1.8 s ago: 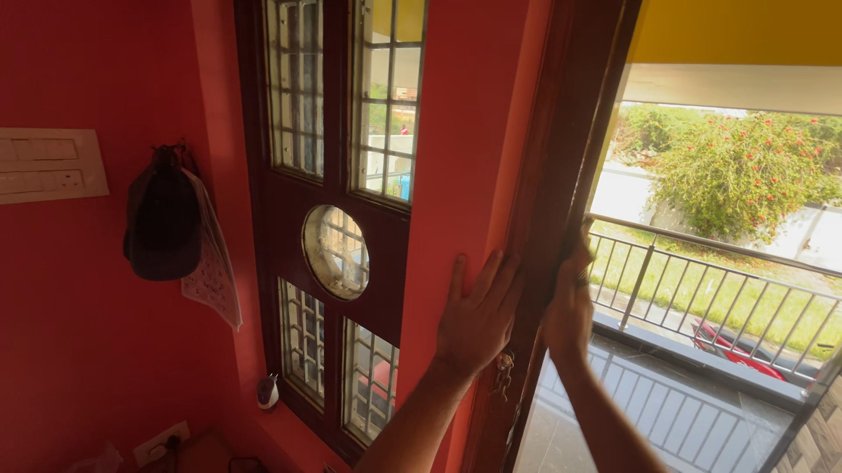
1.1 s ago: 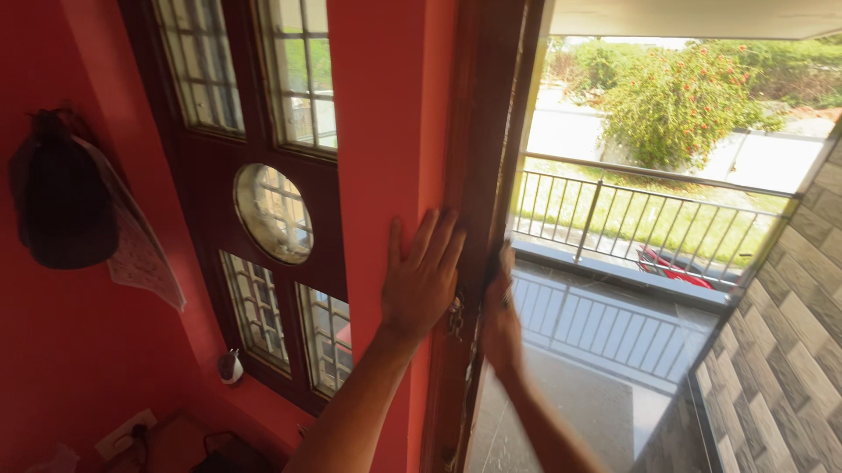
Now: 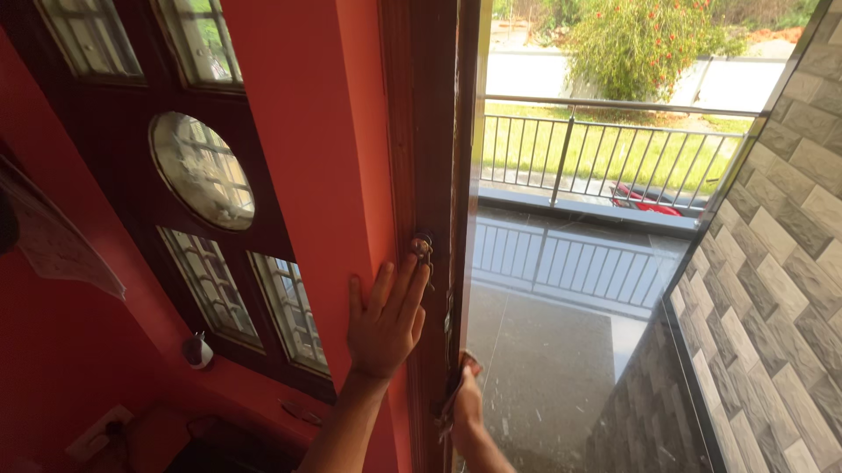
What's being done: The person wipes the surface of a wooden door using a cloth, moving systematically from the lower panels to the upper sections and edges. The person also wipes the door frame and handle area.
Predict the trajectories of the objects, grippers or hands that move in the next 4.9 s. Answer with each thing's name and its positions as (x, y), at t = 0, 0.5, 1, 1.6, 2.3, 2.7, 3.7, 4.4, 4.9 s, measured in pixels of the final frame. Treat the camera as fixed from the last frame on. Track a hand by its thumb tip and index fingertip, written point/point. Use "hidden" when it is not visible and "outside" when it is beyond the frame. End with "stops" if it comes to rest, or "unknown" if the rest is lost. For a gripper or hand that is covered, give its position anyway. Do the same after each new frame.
small reddish-brown cloth: (462, 373) (462, 300) (476, 237) (461, 307) (490, 416) (457, 345) (471, 398) (483, 257) (479, 58)
left hand: (415, 298)/(422, 265) (416, 302)/(423, 269) (418, 307)/(423, 274) (417, 314)/(424, 276) (407, 452)/(416, 425) (419, 397)/(423, 375) (456, 371)/(440, 337) (477, 294)/(478, 264) (489, 99)/(502, 45)
right hand: (468, 368)/(446, 369) (457, 325)/(466, 301) (487, 229)/(461, 231) (461, 325)/(460, 297) (501, 389)/(490, 389) (454, 369)/(453, 350) (476, 395)/(463, 404) (487, 272)/(473, 250) (477, 100)/(488, 40)

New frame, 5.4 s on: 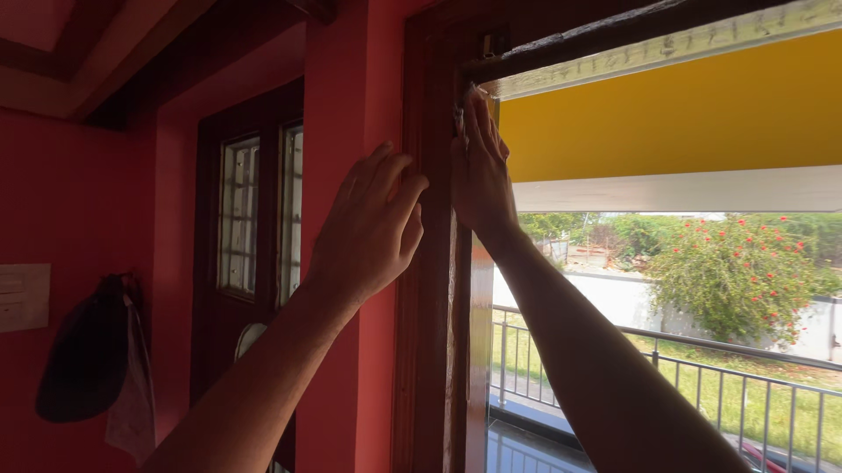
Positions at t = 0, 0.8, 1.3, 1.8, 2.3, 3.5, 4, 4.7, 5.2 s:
small reddish-brown cloth: (464, 112) (683, 16) hidden hidden hidden hidden hidden hidden hidden
left hand: (420, 210)/(419, 182) (516, 141)/(521, 89) outside unknown
right hand: (460, 137)/(469, 93) (694, 53)/outside unknown

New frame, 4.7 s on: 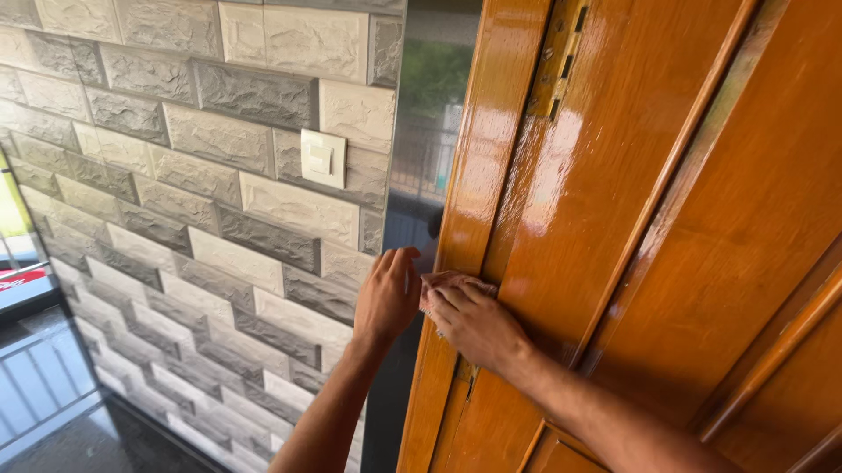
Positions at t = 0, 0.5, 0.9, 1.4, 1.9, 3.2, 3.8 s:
small reddish-brown cloth: (450, 285) (449, 289) (445, 373) (472, 341) (452, 428) (435, 431) (480, 185)
left hand: (413, 264)/(414, 254) (400, 317)/(402, 308) (391, 391)/(396, 386) (406, 379)/(411, 378) (390, 452)/(395, 450) (439, 449)/(411, 426) (489, 204)/(451, 177)
right hand: (439, 296)/(426, 269) (449, 323)/(436, 291) (447, 394)/(437, 378) (461, 372)/(462, 349) (438, 454)/(442, 444) (449, 434)/(415, 429) (670, 348)/(613, 327)

